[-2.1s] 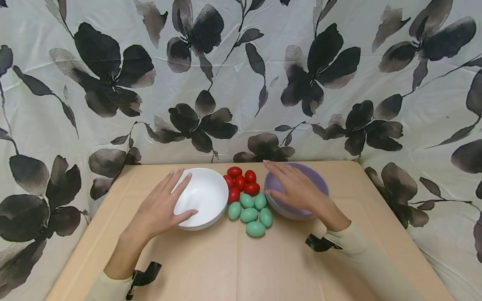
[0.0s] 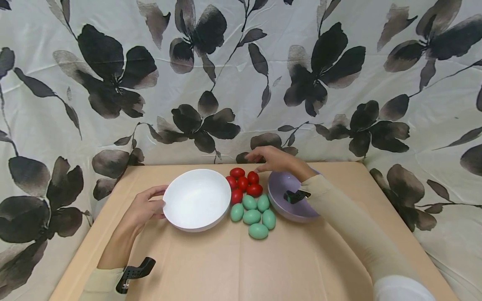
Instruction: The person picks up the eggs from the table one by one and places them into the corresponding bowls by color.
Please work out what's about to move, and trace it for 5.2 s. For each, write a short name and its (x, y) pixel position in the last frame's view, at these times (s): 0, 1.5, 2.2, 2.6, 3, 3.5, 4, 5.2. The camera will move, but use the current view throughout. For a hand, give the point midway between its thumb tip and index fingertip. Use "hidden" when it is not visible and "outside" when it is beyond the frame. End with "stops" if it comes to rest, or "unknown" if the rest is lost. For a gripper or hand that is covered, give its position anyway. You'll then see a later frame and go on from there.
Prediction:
right hand: (249, 165) (239, 166) (234, 171) stops

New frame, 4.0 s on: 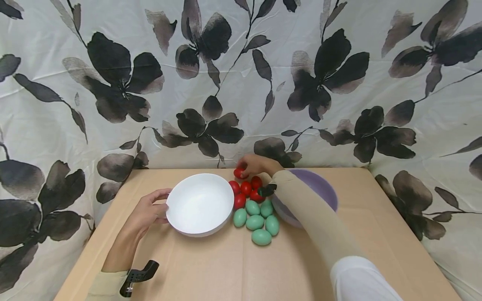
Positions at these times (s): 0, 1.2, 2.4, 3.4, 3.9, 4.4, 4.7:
red egg: (240, 173) (242, 172) (231, 186) (220, 203) (216, 211) (211, 216) (210, 220)
right hand: (237, 174) (239, 175) (229, 188) (217, 207) (212, 214) (208, 220) (207, 223)

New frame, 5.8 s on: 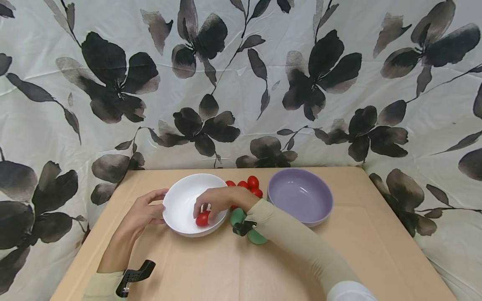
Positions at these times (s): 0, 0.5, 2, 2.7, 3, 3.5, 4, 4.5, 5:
right hand: (200, 222) (200, 215) (227, 186) (241, 180) (248, 180) stops

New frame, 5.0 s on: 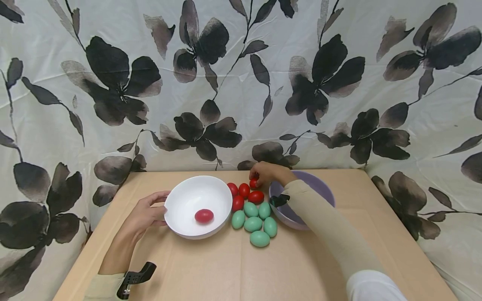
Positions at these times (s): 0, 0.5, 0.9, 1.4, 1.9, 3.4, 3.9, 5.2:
red egg: (255, 184) (255, 183) (255, 181) (253, 179) (249, 177) (225, 189) (218, 195) (212, 209)
right hand: (252, 184) (253, 183) (253, 182) (251, 179) (246, 179) (221, 192) (214, 199) (210, 213)

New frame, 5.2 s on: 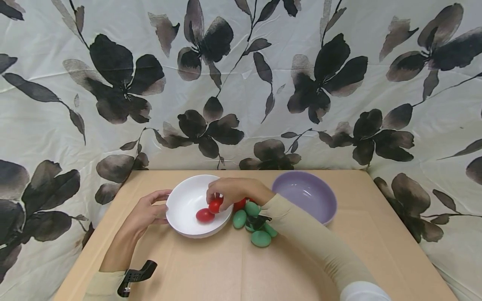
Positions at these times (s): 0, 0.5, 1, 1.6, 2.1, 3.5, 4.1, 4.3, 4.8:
red egg: (216, 205) (216, 209) (217, 212) (217, 215) (208, 209) stops
right hand: (212, 210) (213, 211) (214, 215) (213, 215) (216, 201) (244, 193) (251, 197) (253, 198) (255, 200)

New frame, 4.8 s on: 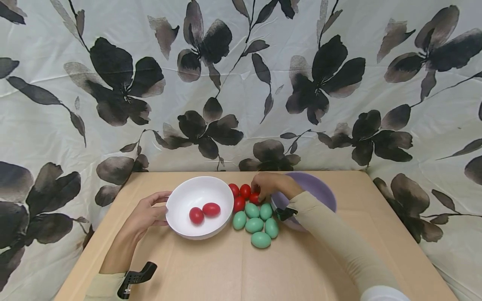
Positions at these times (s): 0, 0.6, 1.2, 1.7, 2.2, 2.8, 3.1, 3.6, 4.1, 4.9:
red egg: (256, 198) (256, 197) (255, 189) (254, 184) (250, 182) (243, 182) (239, 182) (233, 184) (228, 189) (221, 203)
right hand: (255, 199) (256, 198) (254, 190) (252, 187) (248, 184) (241, 184) (237, 185) (231, 187) (226, 192) (218, 206)

